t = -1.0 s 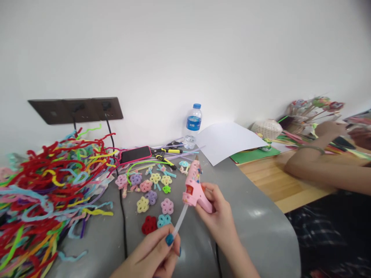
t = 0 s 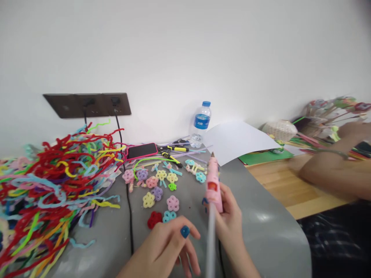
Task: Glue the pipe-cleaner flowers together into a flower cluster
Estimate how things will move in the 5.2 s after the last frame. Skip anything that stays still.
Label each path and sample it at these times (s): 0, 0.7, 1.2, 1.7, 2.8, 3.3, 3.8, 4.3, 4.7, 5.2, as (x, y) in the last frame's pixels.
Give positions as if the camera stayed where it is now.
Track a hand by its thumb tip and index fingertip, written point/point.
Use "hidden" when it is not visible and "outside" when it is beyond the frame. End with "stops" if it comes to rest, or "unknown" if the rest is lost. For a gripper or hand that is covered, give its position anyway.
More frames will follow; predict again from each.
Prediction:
pink hot glue gun: (213, 185) (202, 195) (191, 200) (192, 197) (181, 211) (194, 205) (193, 208) (180, 213) (178, 214) (177, 213)
long translucent glue stick: (211, 239) (257, 196) (247, 196) (244, 192) (241, 207) (246, 202) (250, 204) (242, 208) (240, 209) (240, 210)
left hand: (186, 219)/(194, 238) (144, 207)/(146, 199) (142, 207)/(145, 201) (143, 207)/(143, 202) (145, 196)/(141, 194) (143, 200)/(144, 202) (141, 203)/(143, 206) stops
right hand: (206, 196)/(208, 187) (204, 198)/(194, 210) (191, 206)/(189, 225) (192, 201)/(187, 217) (183, 218)/(183, 236) (195, 211)/(190, 229) (195, 214)/(189, 231) (181, 219)/(182, 239) (179, 221)/(183, 242) (177, 222)/(184, 244)

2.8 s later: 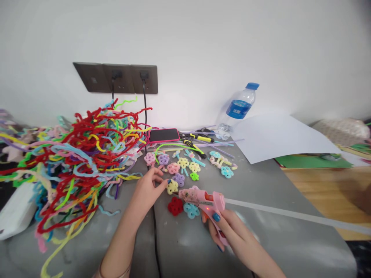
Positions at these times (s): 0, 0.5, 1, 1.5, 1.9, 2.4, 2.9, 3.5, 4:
pink hot glue gun: (207, 202) (222, 200) (221, 203) (204, 205) (202, 205) (199, 204) (201, 206) (208, 206) (210, 202)
long translucent glue stick: (293, 215) (301, 212) (310, 218) (293, 219) (289, 220) (287, 222) (285, 223) (291, 225) (292, 223)
left hand: (167, 180)/(162, 177) (165, 183)/(165, 185) stops
right hand: (211, 210)/(206, 226) (225, 206)/(213, 221) (224, 208)/(212, 223) (208, 211)/(205, 229) (206, 213)/(205, 232) (204, 212)/(207, 234) (205, 214)/(215, 242) (213, 215)/(224, 246) (214, 212)/(210, 229)

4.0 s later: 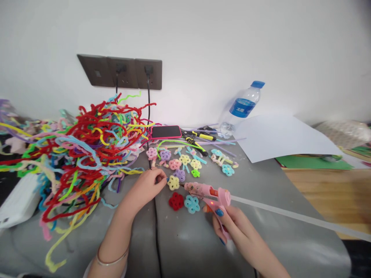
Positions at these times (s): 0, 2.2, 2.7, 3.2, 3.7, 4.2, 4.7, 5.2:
pink hot glue gun: (213, 197) (279, 192) (276, 193) stops
long translucent glue stick: (296, 215) (357, 255) (324, 228) stops
purple pipe-cleaner flower: (180, 175) (180, 175) (179, 177) (165, 172) stops
red pipe-cleaner flower: (176, 202) (176, 202) (176, 202) (176, 201) (174, 209) (223, 177) (175, 193) (174, 194)
left hand: (164, 179)/(166, 183) (175, 168)/(172, 172) (176, 171)/(175, 175) (163, 166)/(162, 170) (161, 167)/(159, 171) stops
right hand: (215, 207)/(210, 223) (275, 200)/(280, 211) (286, 209)/(292, 224) (187, 200)/(184, 197) (183, 208)/(177, 208) (223, 183)/(223, 174) (175, 194)/(175, 187) (175, 195)/(178, 188)

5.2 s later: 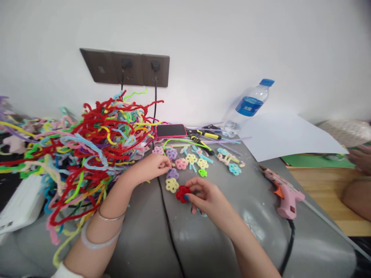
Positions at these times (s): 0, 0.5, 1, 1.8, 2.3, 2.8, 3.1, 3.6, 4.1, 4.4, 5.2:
right hand: (185, 195)/(186, 188) (182, 197)/(187, 189) (182, 193)/(185, 189) (181, 191)/(184, 188) (183, 192)/(183, 189) (182, 190)/(185, 190) (182, 191)/(184, 192) (184, 189)/(185, 192) (185, 189)/(184, 188) (184, 188)/(182, 190) (184, 193)/(178, 192)

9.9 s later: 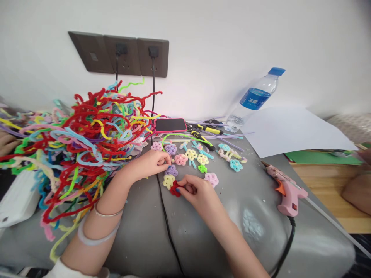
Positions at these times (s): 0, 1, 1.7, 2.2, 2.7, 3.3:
purple pipe-cleaner flower: (172, 171) (171, 171) (172, 171) (173, 173) (180, 173) (182, 179)
light blue pipe-cleaner flower: hidden hidden (204, 208) (204, 211) (207, 202) (209, 198)
left hand: (168, 166)/(166, 169) (171, 161)/(163, 167) (170, 165)/(166, 168) (172, 166)/(170, 169) (177, 166)/(175, 169) (180, 173)/(179, 175)
right hand: (182, 188)/(182, 192) (182, 188)/(182, 192) (199, 185)/(192, 184) (210, 214)/(206, 209) (208, 202)/(207, 199) (211, 196)/(208, 190)

